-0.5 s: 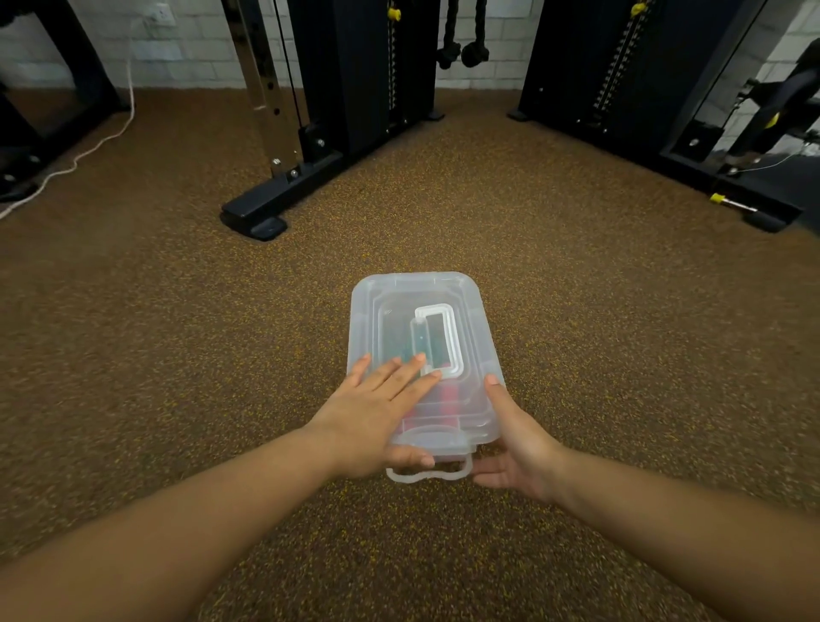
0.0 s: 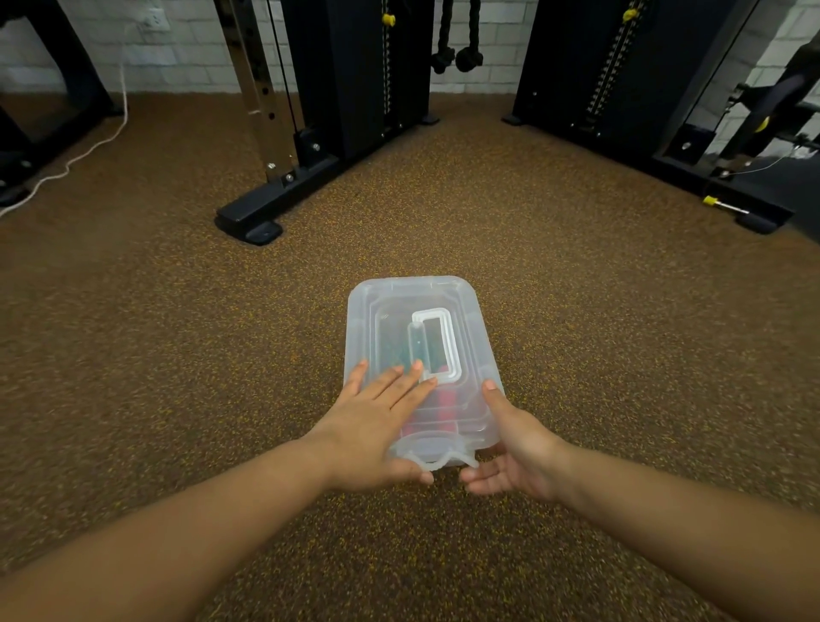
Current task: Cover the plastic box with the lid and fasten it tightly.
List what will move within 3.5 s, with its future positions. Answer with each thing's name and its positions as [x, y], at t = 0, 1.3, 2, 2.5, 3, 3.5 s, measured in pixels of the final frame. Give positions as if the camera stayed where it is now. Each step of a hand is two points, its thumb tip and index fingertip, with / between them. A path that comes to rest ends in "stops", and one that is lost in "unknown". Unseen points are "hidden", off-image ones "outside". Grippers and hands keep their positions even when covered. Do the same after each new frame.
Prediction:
left hand: [436, 473]/[437, 369] [416, 307]/[397, 273] [399, 262]/[377, 285] [409, 271]/[387, 286] [416, 287]/[409, 277] [401, 285]/[400, 262]
right hand: [486, 383]/[461, 421] [478, 363]/[469, 343] [399, 326]/[405, 287] [400, 322]/[404, 288] stops

